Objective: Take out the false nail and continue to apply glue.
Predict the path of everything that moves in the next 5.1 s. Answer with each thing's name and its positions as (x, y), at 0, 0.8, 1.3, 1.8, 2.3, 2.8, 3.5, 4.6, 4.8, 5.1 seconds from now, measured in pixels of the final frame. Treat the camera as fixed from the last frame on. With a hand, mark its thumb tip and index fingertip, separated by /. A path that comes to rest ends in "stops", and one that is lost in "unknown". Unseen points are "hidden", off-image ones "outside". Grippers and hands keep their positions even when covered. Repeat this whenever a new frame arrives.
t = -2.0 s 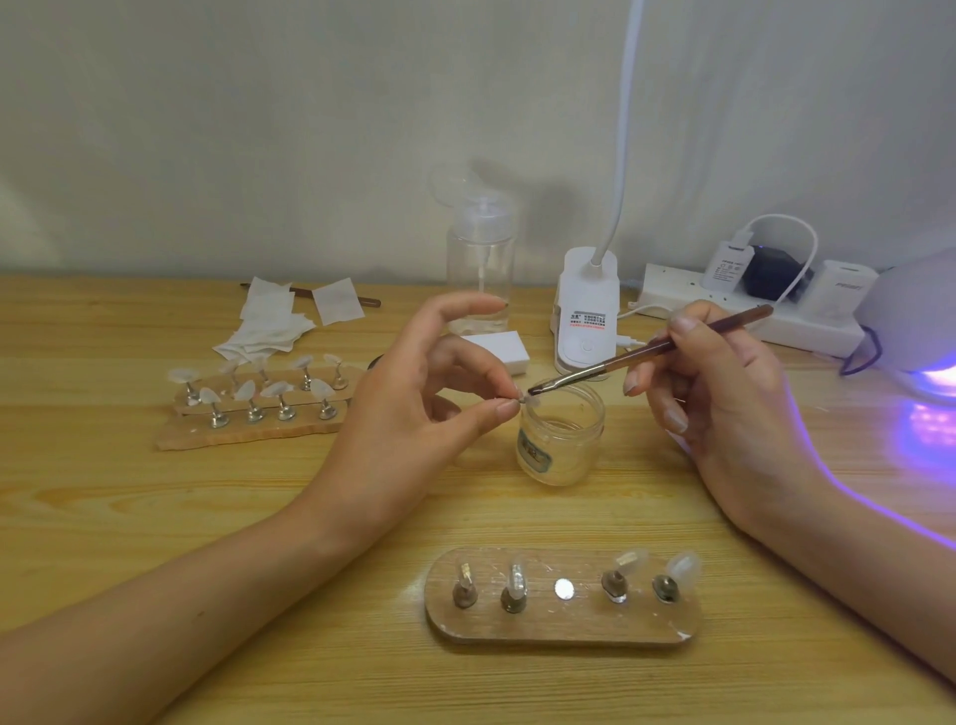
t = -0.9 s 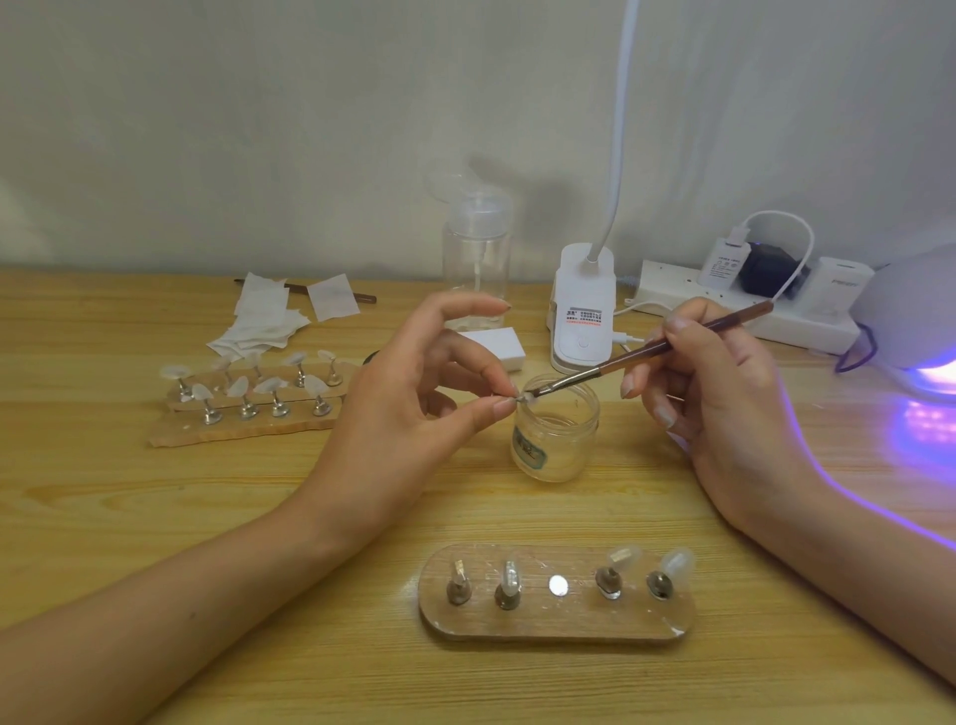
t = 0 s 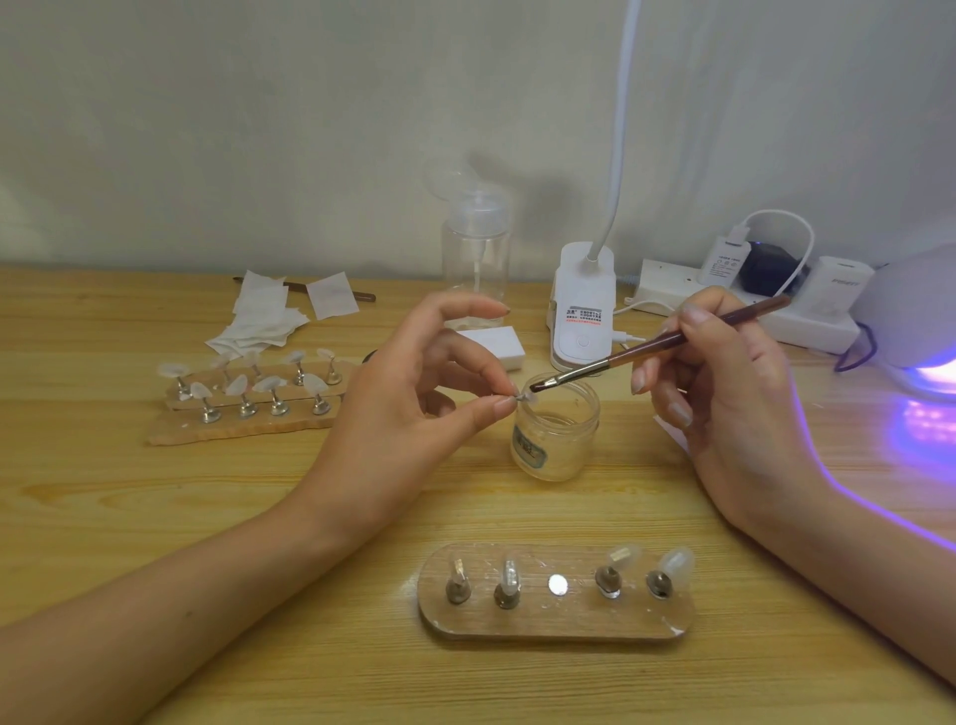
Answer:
brown-handled nail brush: (660, 344) (660, 348) (670, 342) (661, 345) (662, 347) (666, 348) (678, 336) (675, 341) (656, 346) (669, 341)
right hand: (682, 308)/(683, 338) (670, 313)/(676, 339) (690, 307)/(693, 335) (683, 306)/(684, 336) (675, 312)/(675, 340) (683, 312)/(680, 341) (700, 301)/(696, 329) (698, 306)/(696, 337) (679, 308)/(678, 341) (686, 305)/(688, 336)

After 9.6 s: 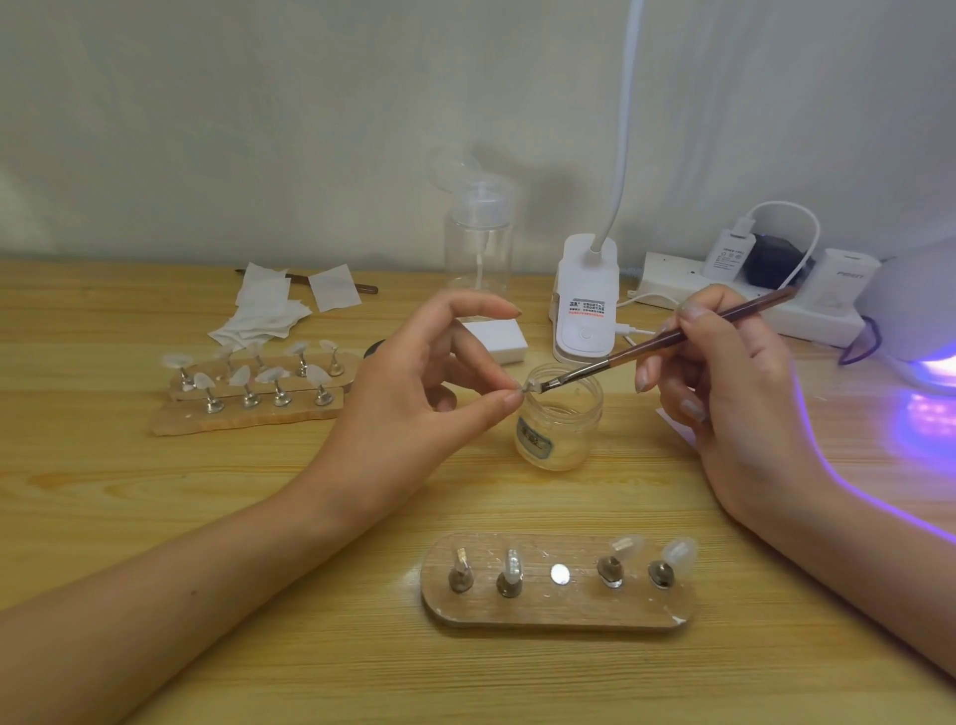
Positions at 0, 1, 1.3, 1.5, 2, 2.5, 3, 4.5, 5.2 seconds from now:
left hand: (521, 389)/(516, 311) (523, 393)/(518, 313) (525, 395)/(520, 317) (525, 396)/(519, 321) (537, 402)/(526, 319) (542, 405)/(530, 319) (527, 396)/(522, 318) stops
right hand: (682, 304)/(684, 330) (702, 298)/(702, 327) (689, 302)/(689, 331) (692, 299)/(688, 328) (679, 304)/(677, 334) (687, 301)/(690, 331) (691, 296)/(690, 329) (676, 300)/(673, 333) (679, 305)/(677, 334)

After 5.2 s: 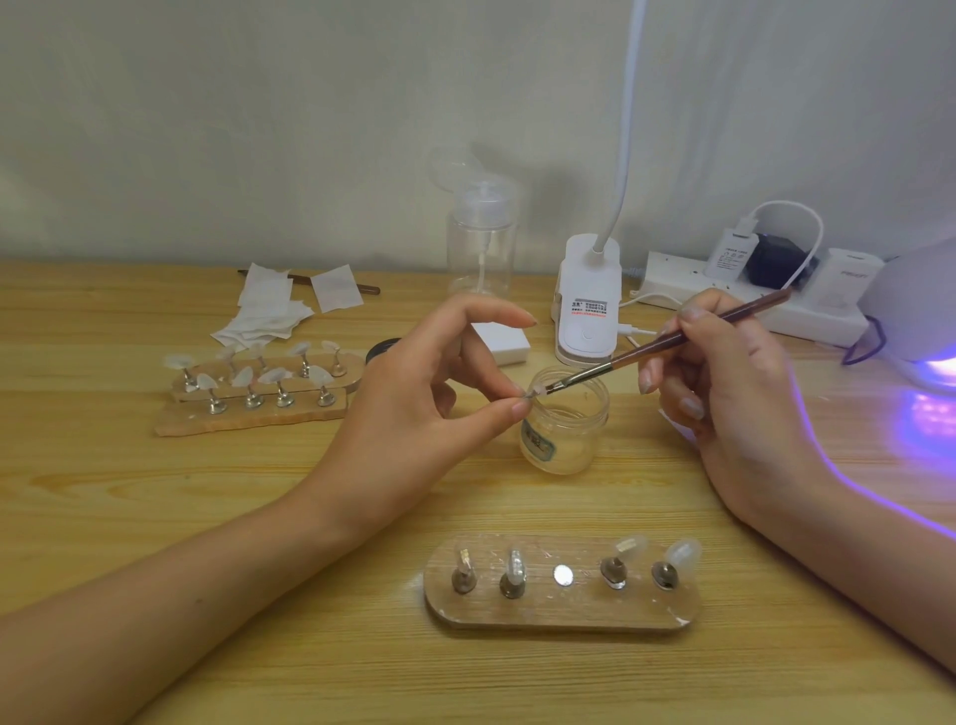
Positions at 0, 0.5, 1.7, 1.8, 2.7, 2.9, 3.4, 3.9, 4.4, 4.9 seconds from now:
brown-handled nail brush: (665, 342) (674, 334) (687, 334) (686, 332) (690, 334) (693, 332) (689, 334) (688, 333) (674, 334) (671, 333)
false nail on metal stand: (532, 393) (533, 392) (624, 561) (617, 591) (568, 569) stops
false nail on metal stand: (617, 564) (617, 564) (617, 564) (617, 564) (617, 564) (617, 564) (572, 465) (529, 370) (509, 363) (516, 377)
left hand: (533, 392)/(532, 315) (532, 393)/(530, 312) (626, 563)/(708, 339) (613, 597)/(717, 401) (617, 585)/(702, 432) (616, 572)/(706, 470) (588, 576)/(695, 509) (555, 378)/(538, 279) (515, 370)/(486, 277) (519, 387)/(498, 269)
right hand: (682, 305)/(680, 334) (694, 296)/(688, 329) (691, 300)/(691, 326) (692, 299)/(691, 328) (708, 300)/(705, 324) (712, 301)/(705, 324) (706, 297)/(701, 323) (704, 301)/(704, 325) (695, 297)/(692, 324) (692, 297)/(694, 328)

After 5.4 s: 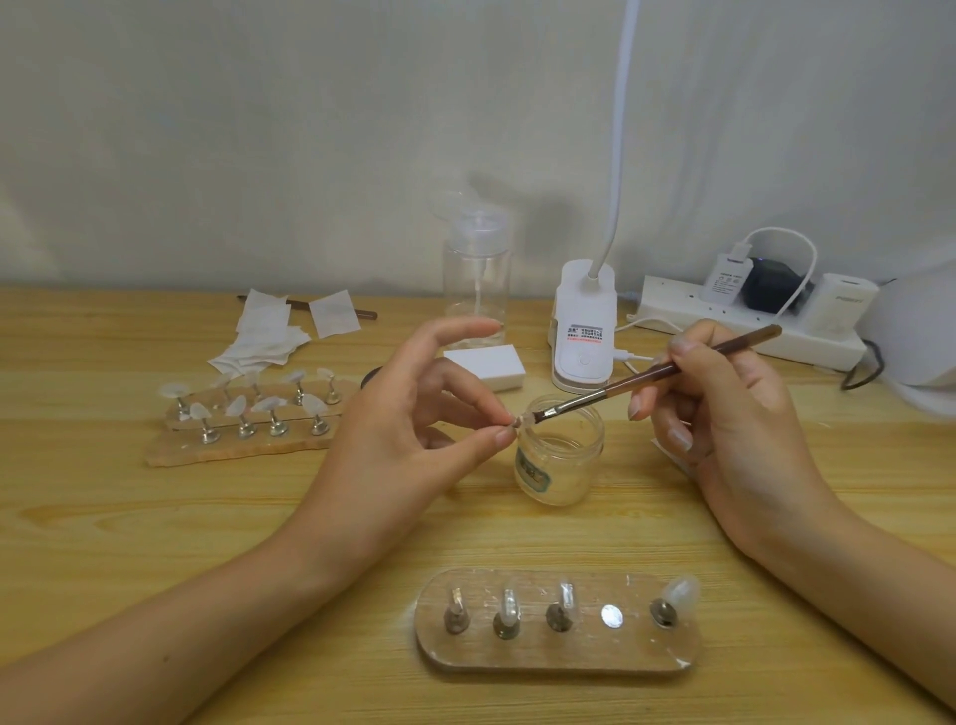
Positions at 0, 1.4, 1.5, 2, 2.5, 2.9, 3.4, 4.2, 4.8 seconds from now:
left hand: (515, 430)/(501, 323) (528, 438)/(511, 339) (528, 441)/(510, 337) (529, 447)/(514, 337) (531, 446)/(515, 344) (531, 446)/(518, 350) stops

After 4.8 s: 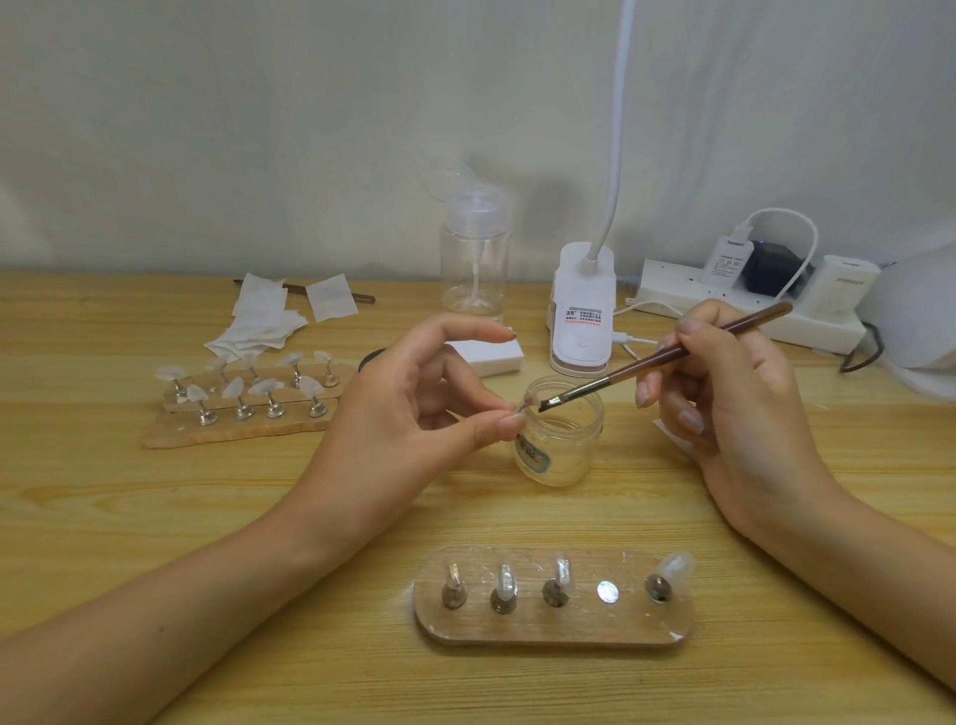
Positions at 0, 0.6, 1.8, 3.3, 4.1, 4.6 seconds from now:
left hand: (531, 423)/(518, 331) (520, 415)/(518, 331) (518, 405)/(520, 328) (533, 422)/(519, 332) stops
right hand: (680, 320)/(679, 348) (686, 313)/(686, 346) (677, 314)/(678, 345) (684, 307)/(679, 344) (682, 309)/(676, 346) (697, 303)/(694, 343)

